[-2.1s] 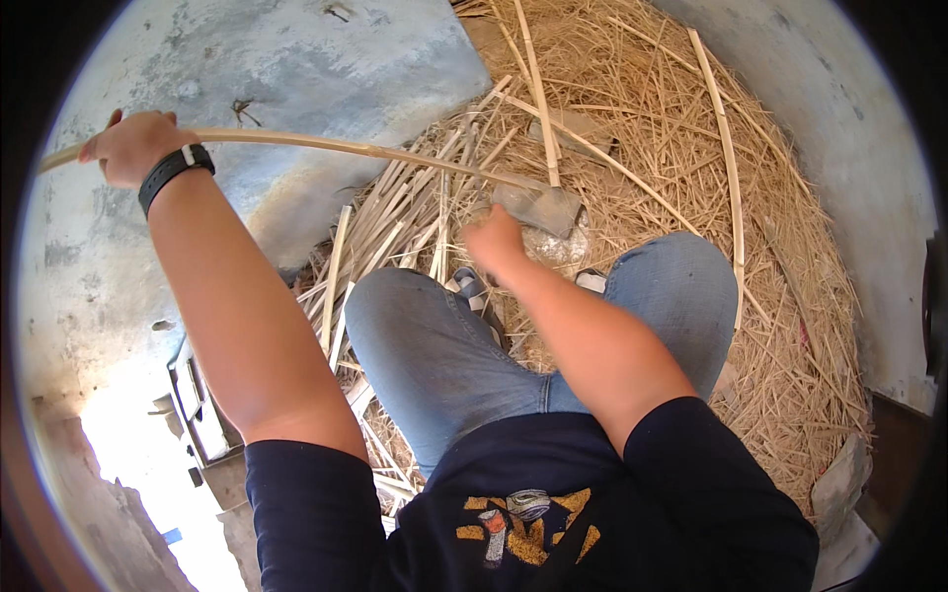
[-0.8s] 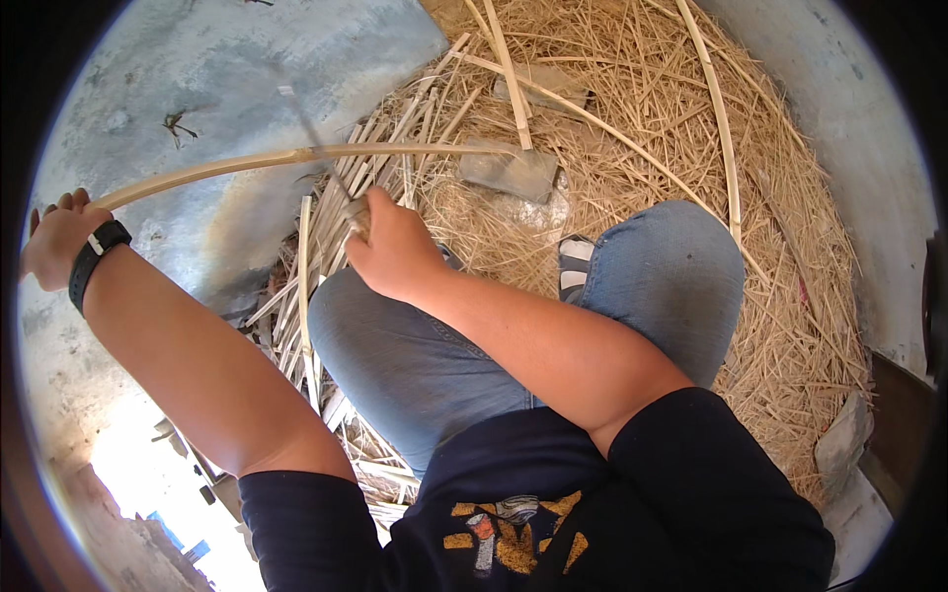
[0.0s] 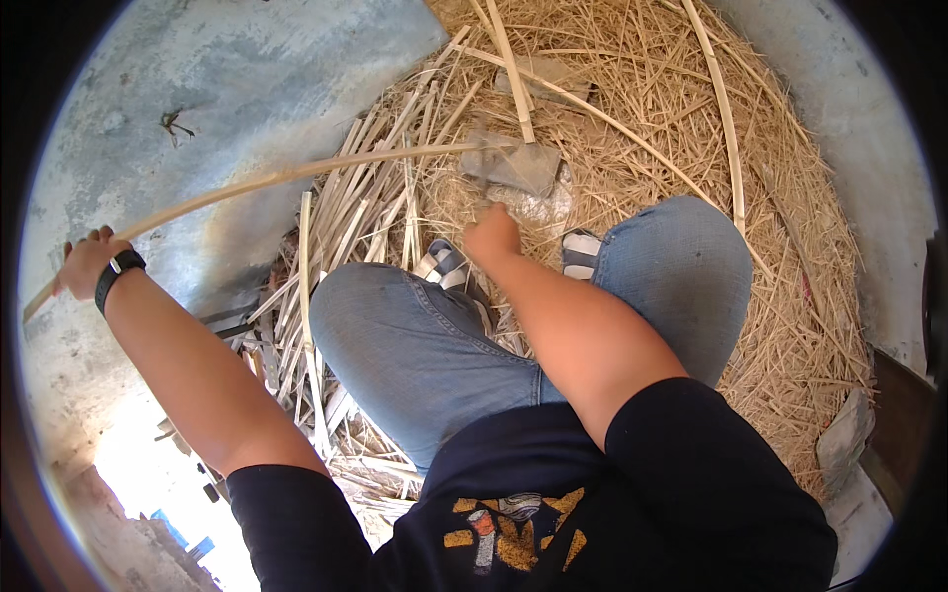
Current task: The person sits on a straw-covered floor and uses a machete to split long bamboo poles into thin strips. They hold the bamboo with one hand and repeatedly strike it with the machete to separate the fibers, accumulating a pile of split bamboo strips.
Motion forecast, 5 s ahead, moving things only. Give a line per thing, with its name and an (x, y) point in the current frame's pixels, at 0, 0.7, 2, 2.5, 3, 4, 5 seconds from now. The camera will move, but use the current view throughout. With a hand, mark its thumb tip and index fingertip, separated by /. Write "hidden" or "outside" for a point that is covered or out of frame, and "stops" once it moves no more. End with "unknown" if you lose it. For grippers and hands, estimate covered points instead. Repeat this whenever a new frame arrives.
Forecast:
long split bamboo strip: (274, 178) (271, 225) (147, 246) (180, 155) (183, 189) (193, 160) (243, 145)
machete with wooden handle: (480, 170) (328, 178) (317, 78) (391, 55) (451, 51) (307, 118) (403, 154)
left hand: (61, 294)/(74, 232) (115, 459)/(108, 416) unknown
right hand: (474, 227)/(487, 210) (420, 216)/(416, 198) (405, 194)/(410, 141) (434, 141)/(444, 100) (445, 103)/(452, 80) (407, 205)/(403, 145) (427, 205)/(432, 173)

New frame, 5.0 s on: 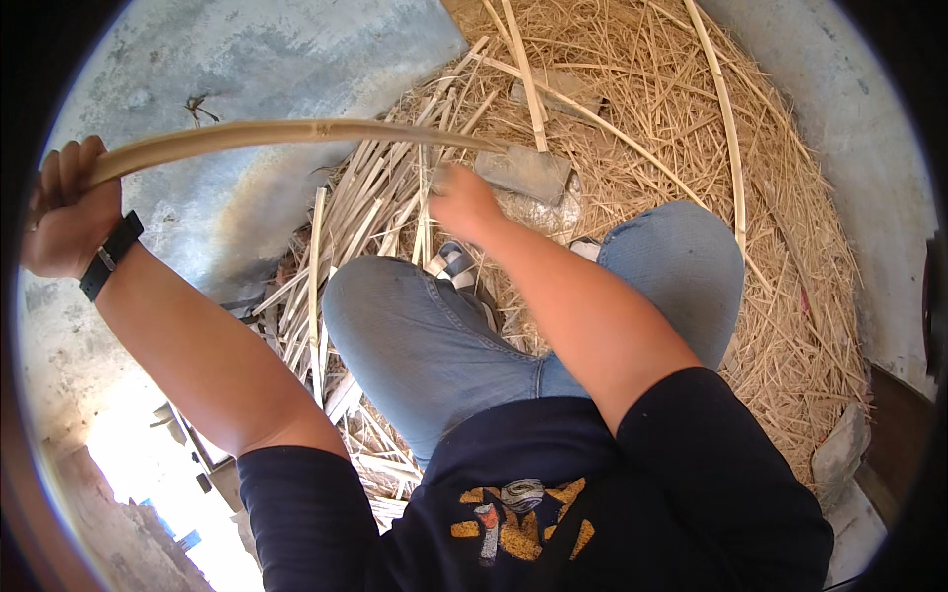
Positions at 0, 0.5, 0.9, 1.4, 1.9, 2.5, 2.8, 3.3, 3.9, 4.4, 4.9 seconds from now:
long split bamboo strip: (274, 132) (280, 140) (274, 143) (274, 144) (257, 144) (240, 145) (248, 150) (244, 125) (237, 122) (232, 110) (231, 116)
machete with wooden handle: (422, 155) (407, 165) (334, 148) (358, 150) (289, 141) (311, 145) (249, 170) (308, 143) (368, 145) (304, 96) (327, 97)
right hand: (443, 205)/(448, 176) (426, 213)/(433, 193) (415, 220)/(416, 200) (426, 219)/(425, 195) (372, 217)/(373, 190) (374, 225)/(379, 201) (346, 249)/(346, 218) (364, 218)/(364, 189) (399, 201)/(401, 175) (401, 169)/(386, 132) (396, 177)/(384, 143)

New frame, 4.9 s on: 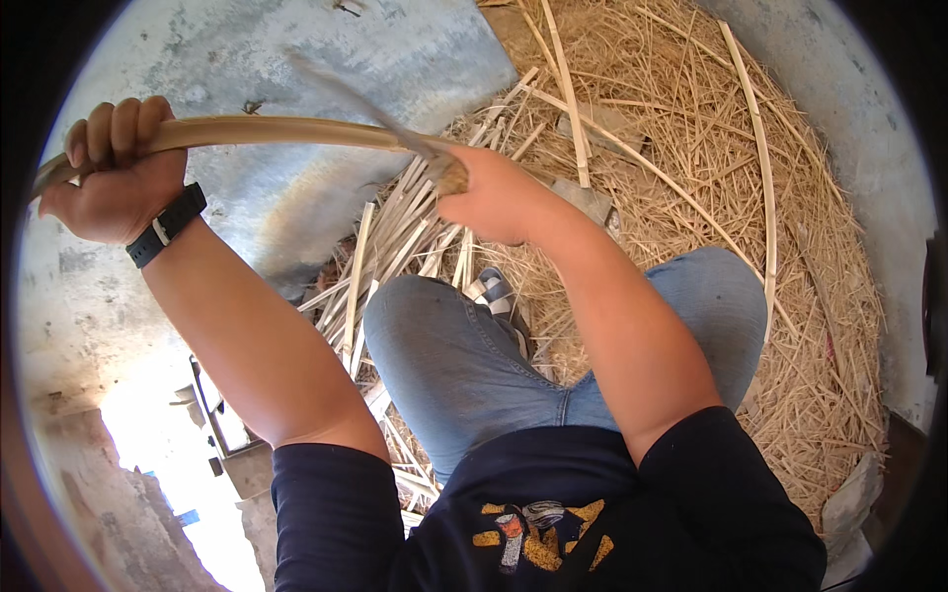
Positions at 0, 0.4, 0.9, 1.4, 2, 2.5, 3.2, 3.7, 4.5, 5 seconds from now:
long split bamboo strip: (293, 129) (297, 144) (332, 134) (322, 130) (291, 149) (285, 159) (289, 168) (283, 166) (281, 172) (266, 173)
machete with wooden handle: (385, 121) (346, 133) (395, 126) (370, 127) (394, 143) (379, 151) (374, 162) (393, 159) (439, 169) (447, 171)
right hand: (445, 205)/(436, 170) (422, 221)/(417, 186) (443, 222)/(450, 199) (432, 221)/(431, 200) (434, 231)/(435, 212) (426, 235)/(425, 214) (429, 244)/(427, 221) (440, 237)/(445, 216) (461, 236)/(470, 219) (466, 237)/(478, 216)

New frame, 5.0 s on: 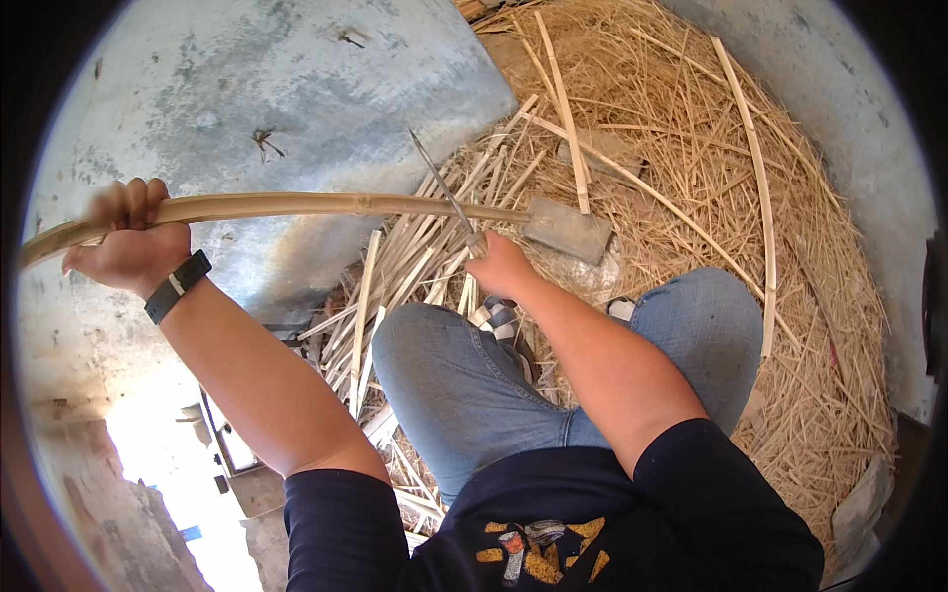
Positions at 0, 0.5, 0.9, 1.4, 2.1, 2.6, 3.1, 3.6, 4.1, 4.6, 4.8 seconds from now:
long split bamboo strip: (279, 203) (270, 205) (300, 215) (327, 235) (313, 235) (320, 234) (318, 225) (305, 221) (312, 223) stops
machete with wooden handle: (452, 200) (459, 198) (425, 194) (362, 200) (366, 227) (408, 246) (420, 214) (459, 197) (458, 196) (468, 194) (508, 200)
left hand: (65, 259)/(110, 207) (64, 257)/(108, 210) (66, 262)/(98, 237) (56, 298)/(99, 259) (88, 301)/(123, 253) (88, 293)/(124, 249) (85, 276)/(121, 245) (80, 277)/(116, 240) (78, 284)/(116, 240) (79, 281)/(115, 240) (79, 276)/(115, 239)
right hand: (471, 264)/(482, 244) (475, 264)/(486, 249) (454, 266)/(461, 243) (420, 274)/(418, 248) (435, 289)/(434, 269) (439, 284)/(435, 260) (458, 276)/(459, 255) (480, 264)/(485, 251) (477, 265)/(485, 253) (483, 259)/(489, 249) (499, 252)/(505, 251)

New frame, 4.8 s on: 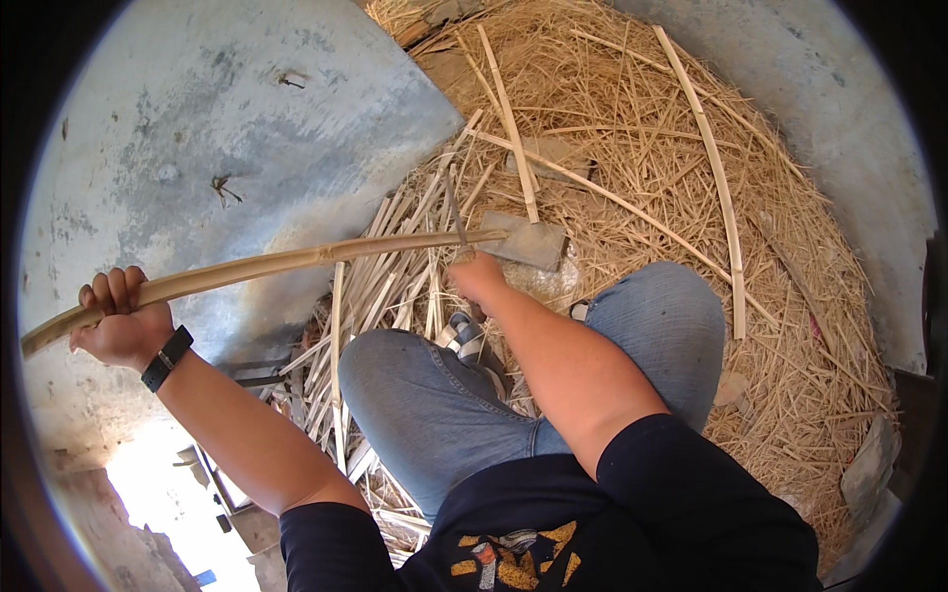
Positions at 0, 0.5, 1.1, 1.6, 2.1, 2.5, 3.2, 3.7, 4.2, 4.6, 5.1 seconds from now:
machete with wooden handle: (458, 219) (477, 228) (433, 216) (431, 232) (387, 228) (349, 237) (395, 241) (445, 246) (458, 250) (445, 252) (462, 258)
left hand: (68, 332)/(96, 296) (71, 333)/(96, 301) (64, 300)/(93, 278) (75, 328)/(102, 287) (70, 325)/(101, 276) (69, 324)/(99, 274) (81, 324)/(108, 280) (81, 316)/(105, 294) (84, 335)/(108, 324) (82, 342)/(107, 332) (78, 335)/(104, 316)
right hand: (453, 271)/(461, 269) (460, 263)/(467, 269) (436, 271)/(443, 264) (435, 286)/(439, 278) (418, 294)/(420, 275) (398, 295)/(401, 271) (427, 304)/(433, 288) (448, 294)/(454, 280) (456, 283)/(461, 273) (449, 286)/(451, 271) (458, 291)/(466, 277)

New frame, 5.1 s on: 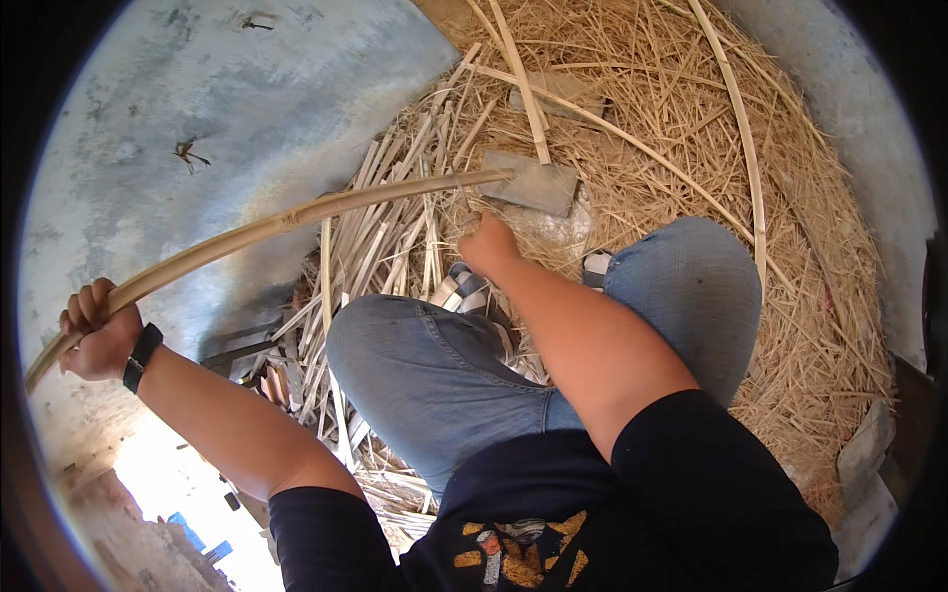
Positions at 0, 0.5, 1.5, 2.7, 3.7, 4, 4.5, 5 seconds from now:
long split bamboo strip: (262, 228) (265, 238) (271, 239) (254, 232) (229, 205) (222, 208) (212, 207) (215, 215)
machete with wooden handle: (464, 204) (463, 201) (387, 206) (355, 208) (340, 184) (333, 190) (316, 179) (294, 183)
left hand: (55, 356)/(75, 328) (66, 369)/(85, 322) (70, 374)/(88, 327) (57, 360)/(73, 308) unknown
right hand: (460, 242)/(468, 225) (467, 243)/(467, 227) (454, 260)/(450, 241) (394, 259)/(393, 234) (378, 266)/(381, 256) (379, 267)/(380, 260) (371, 259)/(374, 250) (363, 260)/(362, 236)

